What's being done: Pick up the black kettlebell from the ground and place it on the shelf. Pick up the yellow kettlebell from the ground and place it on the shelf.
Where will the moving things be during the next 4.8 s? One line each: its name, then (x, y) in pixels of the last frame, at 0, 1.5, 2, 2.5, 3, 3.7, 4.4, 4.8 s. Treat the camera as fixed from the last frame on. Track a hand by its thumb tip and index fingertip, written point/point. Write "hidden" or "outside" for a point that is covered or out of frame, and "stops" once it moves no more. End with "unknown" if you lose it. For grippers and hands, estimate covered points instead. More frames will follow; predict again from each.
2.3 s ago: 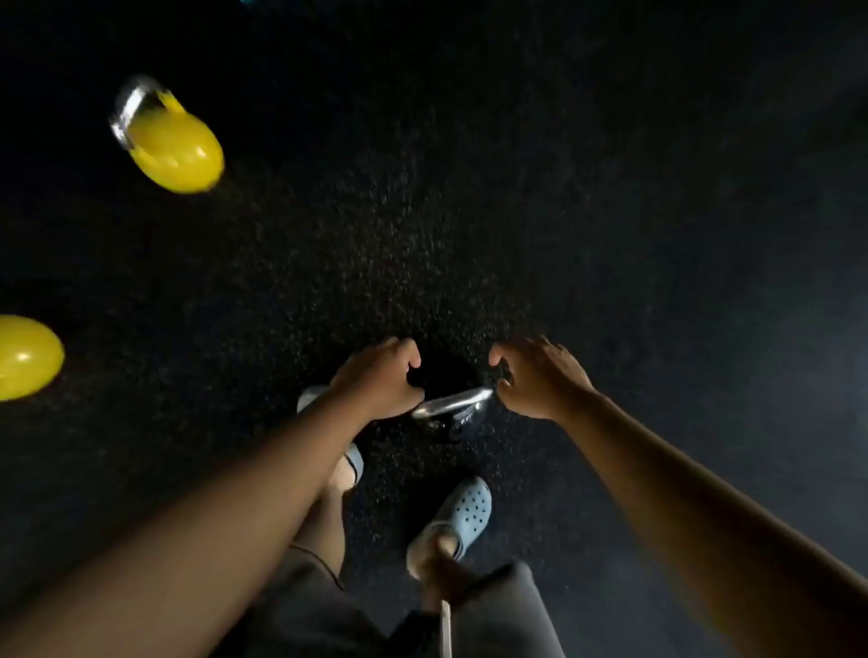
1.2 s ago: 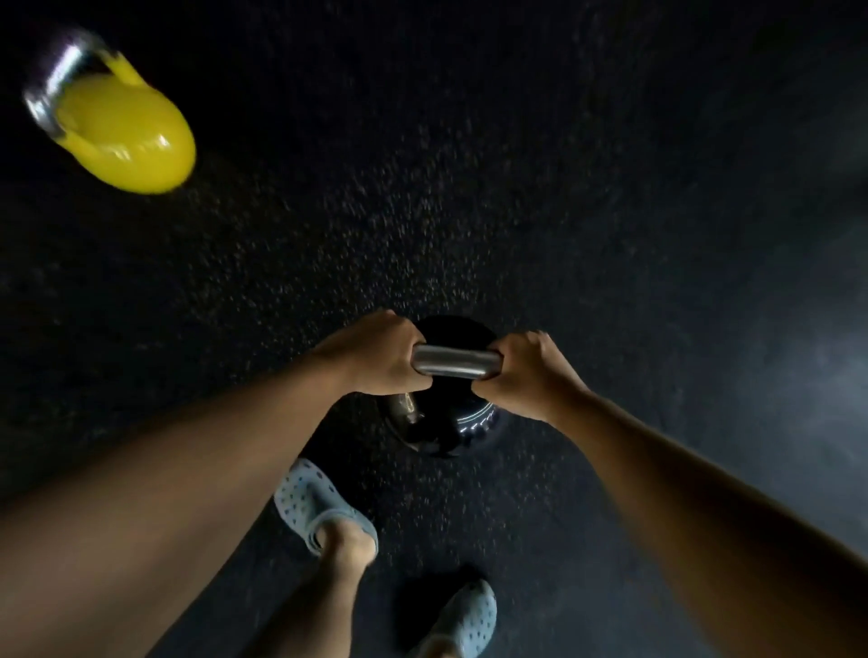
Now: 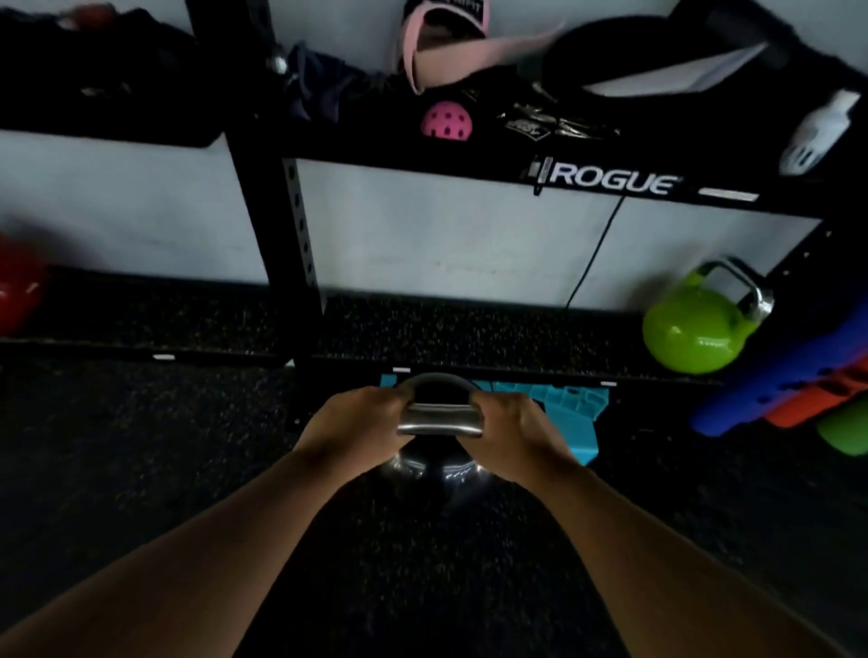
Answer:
black kettlebell: (439, 445) (422, 316) (422, 308) stops
yellow kettlebell: outside outside outside outside outside outside (76, 444) (125, 305)
left hand: (416, 411)/(410, 401) (412, 272)/(411, 245) (303, 354)/(305, 324) outside outside outside (2, 414)/outside (79, 276)/(73, 269)
right hand: (458, 421)/(462, 410) (445, 271)/(445, 257) (376, 310)/(365, 296) (176, 592)/(169, 588) outside outside (58, 402)/(86, 395) (117, 275)/(140, 271)

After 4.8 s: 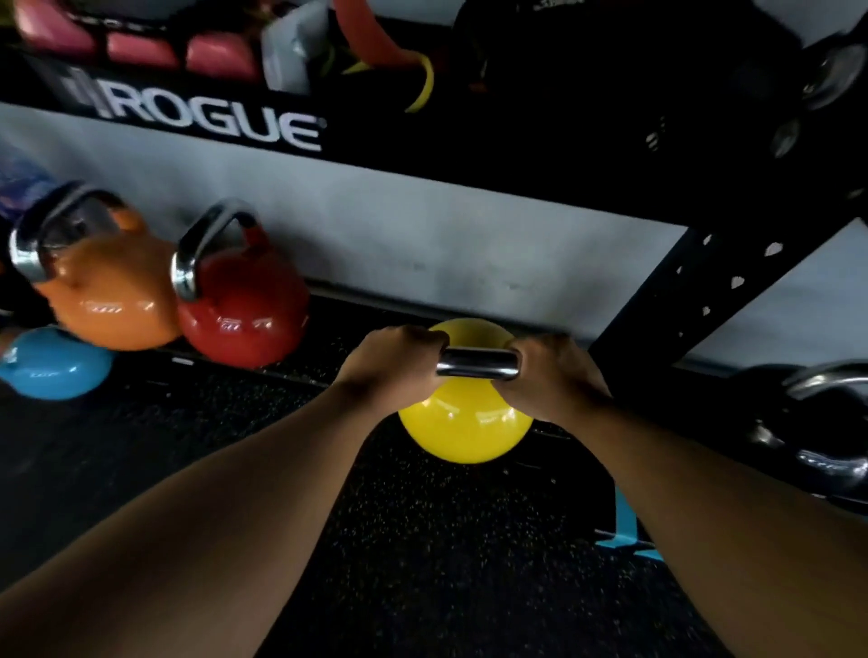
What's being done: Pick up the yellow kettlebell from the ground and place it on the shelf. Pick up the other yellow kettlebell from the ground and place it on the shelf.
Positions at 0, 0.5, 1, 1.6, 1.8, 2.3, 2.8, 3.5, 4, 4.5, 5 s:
yellow kettlebell: (467, 393) (487, 355) (492, 349) (489, 354) stops
yellow kettlebell: outside outside outside outside outside outside outside outside outside outside (108, 631)
left hand: (445, 365)/(434, 352) (476, 304)/(475, 297) (480, 285)/(473, 276) (469, 285)/(475, 275) (475, 293)/(477, 274) (347, 350)/(345, 312) outside outside outside outside outside
right hand: (497, 372)/(506, 359) (526, 321)/(527, 317) (527, 294)/(527, 280) (531, 297)/(528, 291) (530, 300)/(531, 282) (413, 306)/(397, 281) outside outside outside outside outside/(47, 638)

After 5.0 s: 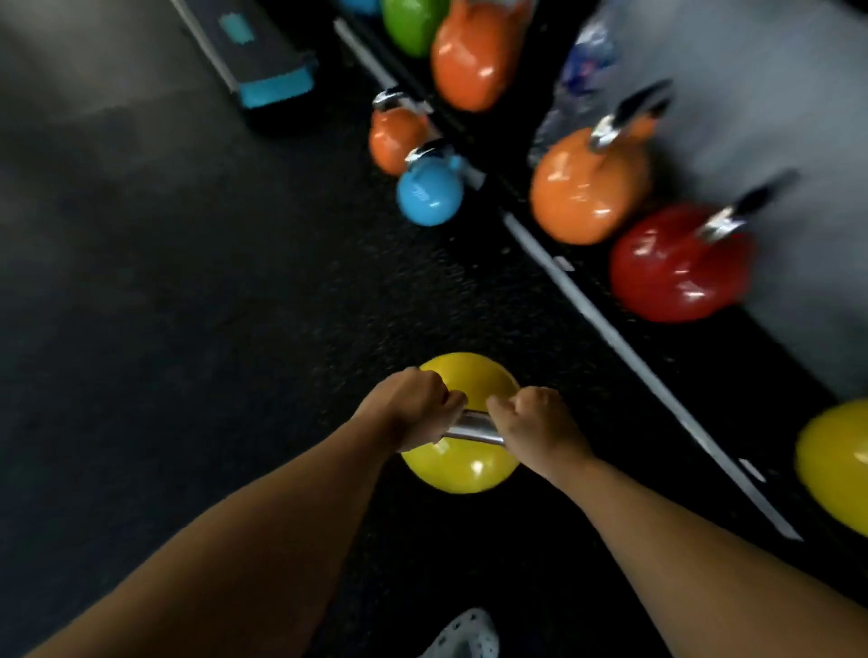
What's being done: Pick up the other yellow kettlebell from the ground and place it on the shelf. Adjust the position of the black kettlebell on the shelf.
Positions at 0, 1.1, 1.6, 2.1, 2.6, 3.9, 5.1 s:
yellow kettlebell: (461, 423) (774, 361) (769, 359) (754, 361) (738, 366) stops
left hand: (472, 389)/(445, 431) outside/(846, 289) outside/(857, 284) outside/(847, 286) outside outside outside
right hand: (505, 391)/(522, 422) outside outside outside outside outside outside

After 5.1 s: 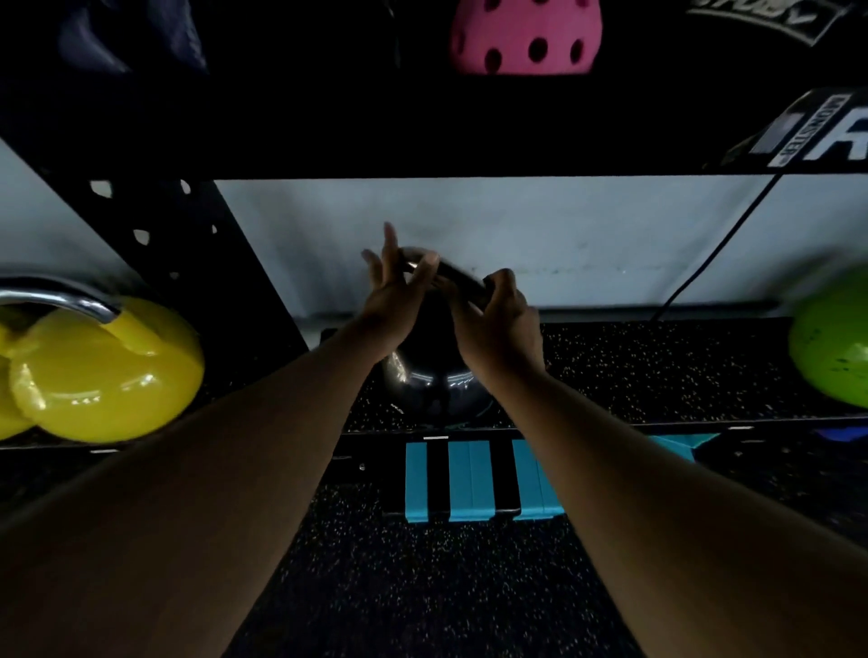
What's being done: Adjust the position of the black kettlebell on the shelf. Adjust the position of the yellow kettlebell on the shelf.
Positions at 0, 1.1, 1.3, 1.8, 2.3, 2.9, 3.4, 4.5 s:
black kettlebell: (439, 360) (433, 357) (433, 358) (435, 357) (435, 355) (429, 340) stops
left hand: (432, 252)/(394, 220) (426, 245)/(422, 224) (427, 244)/(425, 224) (428, 246)/(424, 227) (426, 248)/(423, 230) (375, 339)/(379, 339) (143, 380)/(165, 364) outside
right hand: (447, 277)/(478, 289) (462, 282)/(451, 262) (460, 281)/(451, 260) (461, 282)/(451, 259) (462, 285)/(453, 263) (439, 319)/(454, 295) (263, 379)/(281, 351) outside/(61, 300)

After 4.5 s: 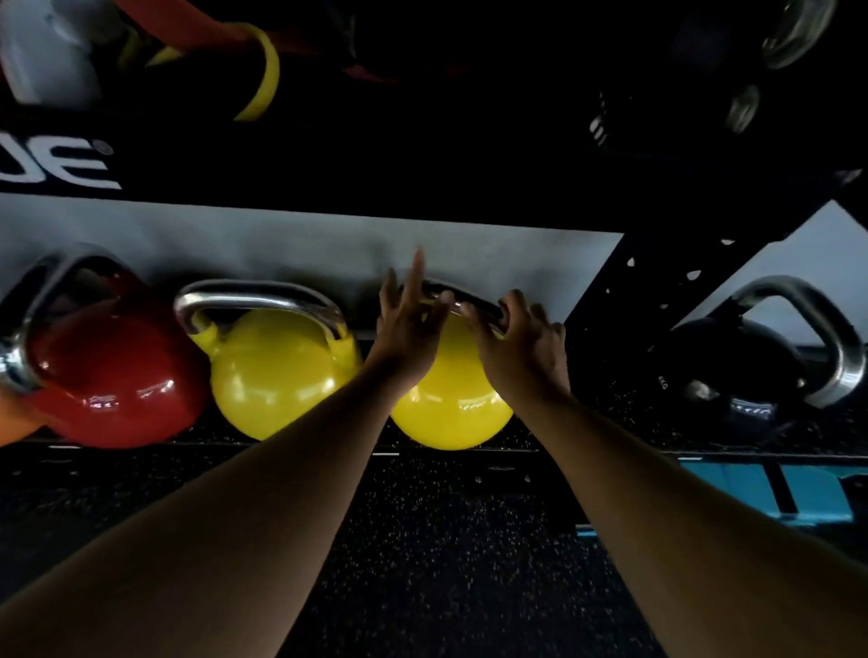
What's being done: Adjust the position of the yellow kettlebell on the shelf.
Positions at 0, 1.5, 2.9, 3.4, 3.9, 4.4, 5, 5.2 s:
yellow kettlebell: (281, 369) (281, 369) (281, 369) (281, 369) (306, 371) (307, 377) (312, 370) (308, 369)
left hand: (449, 291)/(411, 251) (441, 269)/(443, 254) (432, 307)/(432, 291) (234, 287)/(196, 256) (234, 276)/(207, 234) (247, 273)/(238, 250) (254, 252)/(264, 235) (251, 247)/(261, 231)
right hand: (467, 306)/(495, 315) (473, 305)/(479, 281) (463, 315)/(470, 297) (312, 308)/(333, 278) (251, 288)/(293, 300) (277, 309)/(271, 315) (267, 299)/(278, 276) (262, 295)/(272, 272)

